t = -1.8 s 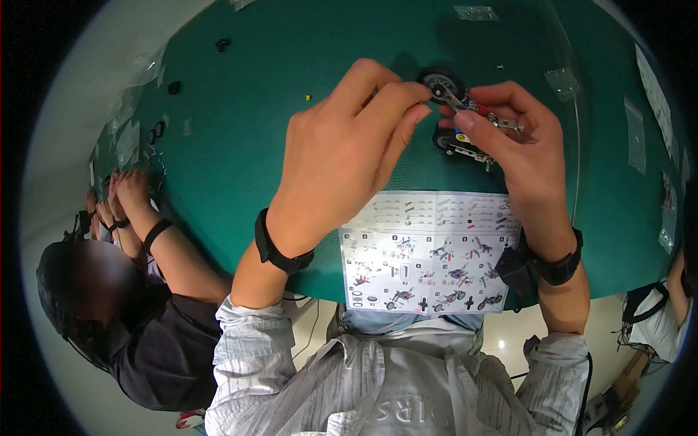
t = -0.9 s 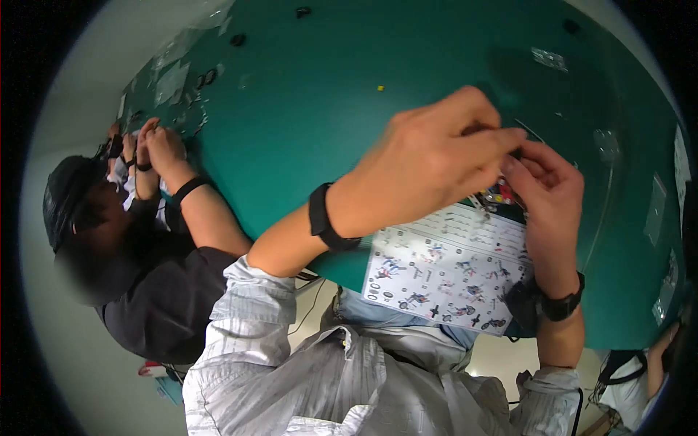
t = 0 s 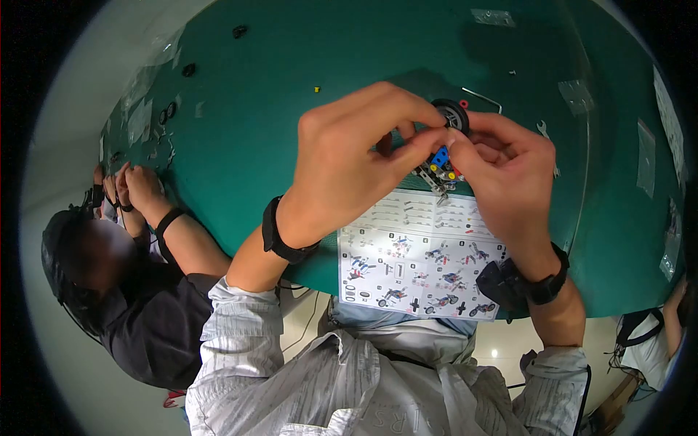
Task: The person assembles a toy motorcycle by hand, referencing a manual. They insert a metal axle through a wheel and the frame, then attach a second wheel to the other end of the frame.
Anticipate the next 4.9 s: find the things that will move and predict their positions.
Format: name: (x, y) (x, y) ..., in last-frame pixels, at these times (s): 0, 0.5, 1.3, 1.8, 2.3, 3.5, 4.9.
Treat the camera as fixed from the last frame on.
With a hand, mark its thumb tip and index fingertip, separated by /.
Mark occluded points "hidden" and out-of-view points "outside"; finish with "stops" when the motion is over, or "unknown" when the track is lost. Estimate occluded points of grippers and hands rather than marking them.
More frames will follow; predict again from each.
toy motorcycle: (443, 155) (446, 153) (446, 155) (448, 155) (449, 155) (450, 157) (461, 147)
small black spacer: hidden (444, 125) (448, 125) (449, 123) (451, 125) (450, 125) (458, 117)
left hand: (429, 133)/(434, 121) (424, 131)/(432, 119) (430, 134)/(435, 117) (428, 131)/(433, 118) (428, 133)/(439, 123) (425, 130)/(444, 116) (393, 209)/(395, 196)
right hand: (449, 137)/(445, 116) (449, 137)/(444, 122) (453, 135)/(446, 125) (452, 136)/(449, 126) (453, 136)/(452, 125) (454, 136)/(450, 133) (462, 133)/(465, 108)

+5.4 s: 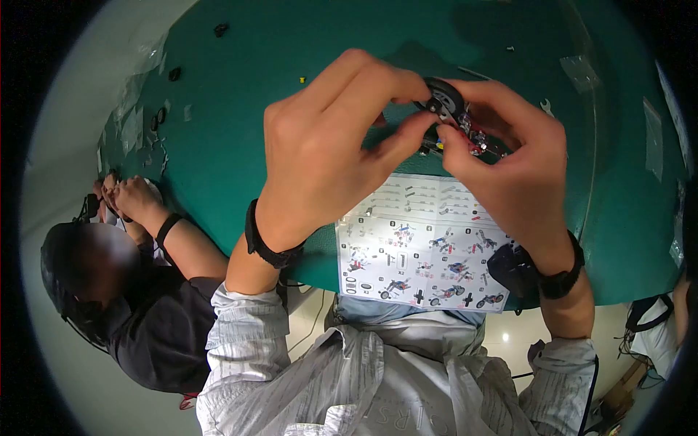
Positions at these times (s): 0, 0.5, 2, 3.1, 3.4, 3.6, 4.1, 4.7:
toy motorcycle: (458, 125) (448, 133) (465, 93) (476, 99) (475, 96) (473, 94) (470, 108) (448, 142)
small black spacer: (433, 106) hidden (495, 88) (507, 84) (502, 71) (500, 62) (464, 80) hidden
left hand: (416, 113)/(414, 94) (399, 110)/(402, 96) (392, 109)/(387, 87) (426, 141)/(429, 103) (429, 141)/(425, 107) (430, 139)/(426, 103) (427, 135)/(422, 98) (407, 122)/(416, 111)
right hand: (448, 131)/(444, 89) (445, 123)/(439, 88) (503, 110)/(511, 79) (508, 117)/(519, 75) (507, 107)/(502, 47) (507, 101)/(498, 41) (472, 101)/(473, 69) (444, 131)/(452, 118)

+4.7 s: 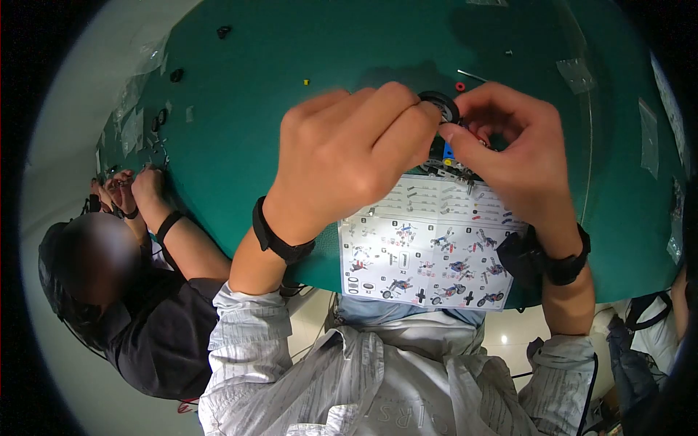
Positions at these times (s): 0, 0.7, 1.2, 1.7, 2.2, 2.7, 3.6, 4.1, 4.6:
toy motorcycle: (450, 143) (461, 132) (466, 127) (466, 126) (456, 137) (454, 140) (459, 134) (500, 103) (487, 116)
small black spacer: hidden hidden (349, 119) (337, 112) stops
left hand: (410, 124)/(421, 113) (360, 117)/(358, 101) (334, 127)/(336, 110) (287, 107)/(289, 96) (372, 112)/(374, 76) (389, 138)/(396, 114) (347, 169)/(348, 148) (353, 220)/(336, 203) (360, 212)/(364, 205)
right hand: (446, 133)/(454, 120) (455, 112)/(460, 103) (459, 106)/(464, 95) (460, 107)/(465, 84) (448, 133)/(454, 100) (444, 156)/(444, 113) (456, 137)/(449, 104) (505, 83)/(510, 60) (487, 94)/(492, 73)

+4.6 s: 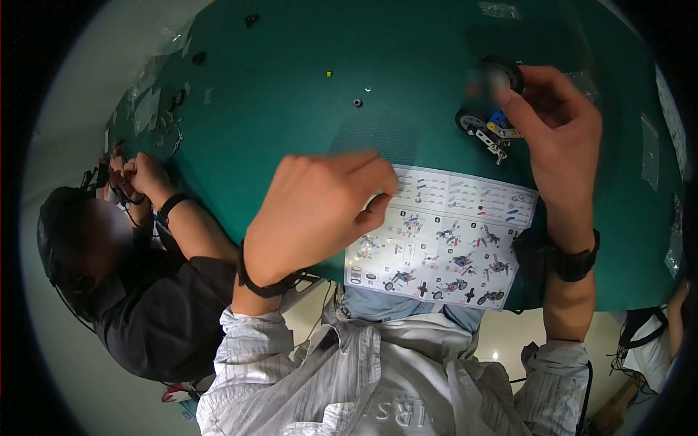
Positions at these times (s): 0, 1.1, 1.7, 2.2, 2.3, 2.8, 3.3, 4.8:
toy motorcycle: (497, 114) (475, 140) (477, 148) (476, 154) (476, 156) (482, 160) (481, 159) (484, 171)
left hand: (373, 196)/(378, 189) (451, 114)/(462, 98) (447, 120)/(459, 104) (449, 135)/(451, 115) (446, 138)/(448, 118) (442, 140)/(460, 132) (439, 138)/(450, 124) (454, 145)/(456, 130)
right hand: (498, 93)/(504, 76) (474, 126)/(471, 101) (467, 129)/(465, 110) (463, 138)/(463, 124) (465, 139)/(465, 126) (469, 144)/(470, 138) (467, 142)/(470, 137) (473, 143)/(472, 143)

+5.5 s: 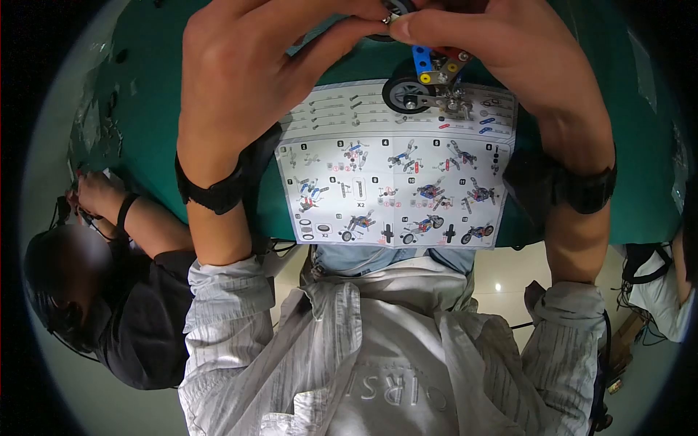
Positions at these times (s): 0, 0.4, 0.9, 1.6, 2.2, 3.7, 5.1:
small silver nut: (387, 20) (386, 27) (386, 26) (386, 25) (389, 40) hidden hidden
left hand: (377, 30)/(374, 8) (368, 33)/(373, 13) (393, 35)/(388, 12) (383, 30)/(383, 8) (388, 41)/(388, 22) (392, 37)/(375, 17) (382, 21)/(378, 8)

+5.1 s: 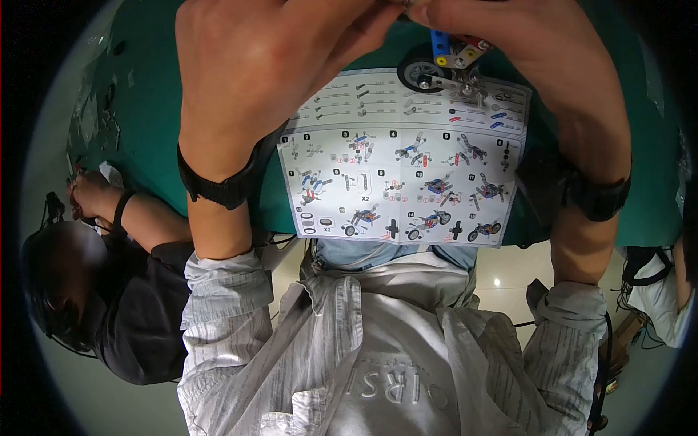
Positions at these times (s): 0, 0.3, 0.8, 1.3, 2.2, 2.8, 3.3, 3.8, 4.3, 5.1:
toy motorcycle: (448, 49) (449, 46) (435, 39) (414, 33) (417, 36) (421, 35) (422, 31) (420, 20) outside outside
left hand: (396, 5)/outside (395, 4)/outside outside outside outside outside outside outside outside (333, 1)/outside
right hand: (426, 11)/(428, 10) (422, 14)/(431, 8) (401, 5)/(411, 2) outside outside outside outside outside outside outside

